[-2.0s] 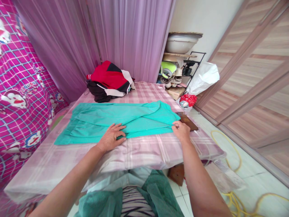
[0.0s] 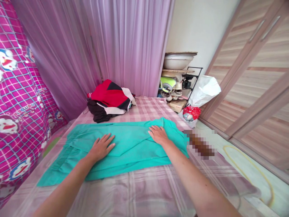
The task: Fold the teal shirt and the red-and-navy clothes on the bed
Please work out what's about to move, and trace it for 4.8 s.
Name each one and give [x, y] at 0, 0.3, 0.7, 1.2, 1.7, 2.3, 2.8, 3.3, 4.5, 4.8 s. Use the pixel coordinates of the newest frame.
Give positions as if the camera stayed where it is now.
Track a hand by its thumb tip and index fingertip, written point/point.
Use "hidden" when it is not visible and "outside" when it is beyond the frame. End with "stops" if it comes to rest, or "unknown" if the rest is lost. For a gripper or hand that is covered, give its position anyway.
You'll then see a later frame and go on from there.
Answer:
teal garment: [121, 146] [121, 146] [125, 144] [123, 143] [123, 135] [121, 134] [121, 134] [121, 134] [124, 133] [125, 133]
left hand: [113, 144]/[113, 137] [96, 135]/[97, 133] [88, 130]/[90, 124] [86, 131]/[85, 130] [83, 119]/[80, 118] [111, 138]/[109, 130] [109, 137]/[109, 131] [103, 143]/[104, 139] [112, 150]/[110, 143] [112, 150]/[110, 143]
right hand: [149, 131]/[147, 129] [161, 125]/[155, 123] [161, 123]/[157, 119] [161, 122]/[161, 121] [161, 114]/[161, 112] [138, 131]/[138, 126] [155, 133]/[154, 129] [156, 133]/[155, 130] [147, 149]/[147, 151] [147, 148]/[145, 148]

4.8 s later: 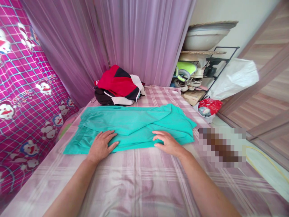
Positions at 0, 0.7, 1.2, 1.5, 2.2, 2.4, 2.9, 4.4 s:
left hand: [119, 142]/[117, 134] [119, 147]/[117, 134] [119, 147]/[118, 135] [120, 147]/[119, 136] [116, 140]/[118, 134] [120, 133]/[121, 127] [107, 128]/[104, 122] [101, 126]/[97, 121]
right hand: [156, 143]/[153, 143] [156, 144]/[155, 148] [147, 133]/[144, 130] [129, 124]/[128, 116] [141, 129]/[141, 123] [141, 129]/[141, 122] [141, 129]/[141, 123] [150, 128]/[150, 123]

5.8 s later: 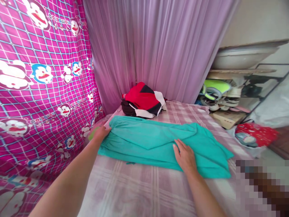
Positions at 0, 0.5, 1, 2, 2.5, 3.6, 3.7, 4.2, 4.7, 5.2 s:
teal garment: hidden [159, 143] [157, 142] [171, 145] [172, 143] [165, 142] [166, 142] [168, 145] [170, 151] [170, 150]
right hand: [174, 145]/[174, 140] [175, 146]/[173, 141] [178, 145]/[176, 140] [181, 145]/[180, 139] [178, 143]/[176, 137] [204, 130]/[196, 124] [202, 127]/[195, 121] [198, 138]/[202, 133] [189, 128]/[189, 125] [197, 152]/[197, 152]

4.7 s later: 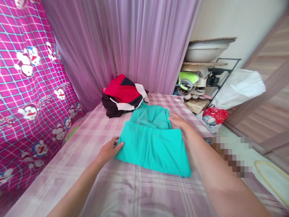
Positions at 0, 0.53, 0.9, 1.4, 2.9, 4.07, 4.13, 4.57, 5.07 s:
teal garment: [151, 140] [150, 139] [149, 137] [149, 135] [148, 142] [145, 136] [145, 136] [145, 136] [147, 141]
left hand: [123, 143]/[120, 138] [131, 126]/[129, 126] [127, 127]/[124, 124] [145, 138]/[142, 129] [120, 171]/[128, 157] [129, 109]/[136, 109] [129, 108]/[135, 108] [129, 103]/[133, 102] [132, 114]/[130, 114]
right hand: [166, 116]/[167, 114] [172, 136]/[173, 136] [176, 135]/[179, 130] [153, 141]/[153, 132] [183, 167]/[166, 162] [153, 132]/[149, 131] stops

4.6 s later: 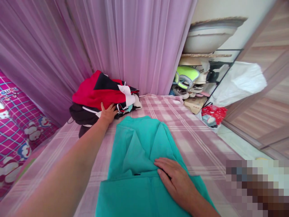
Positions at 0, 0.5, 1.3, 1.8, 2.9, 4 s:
teal garment: [144, 174] [147, 177] [146, 181] [142, 176] [147, 184] [145, 175]
red-and-navy clothes pile: [104, 100] [97, 104] stops
left hand: [115, 113]/[121, 111] [121, 132]/[117, 131] [110, 119]/[109, 116] [97, 156]/[99, 153] [105, 185]/[106, 172] [139, 199]/[132, 171]

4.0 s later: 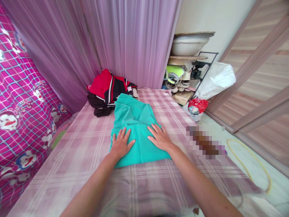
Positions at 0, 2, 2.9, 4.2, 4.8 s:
teal garment: [138, 131] [136, 130] [135, 130] [134, 131] [130, 136]
right hand: [148, 137]/[147, 128] [151, 113]/[150, 111] [135, 118]/[134, 113] [156, 131]/[156, 126] [131, 121]/[131, 115]

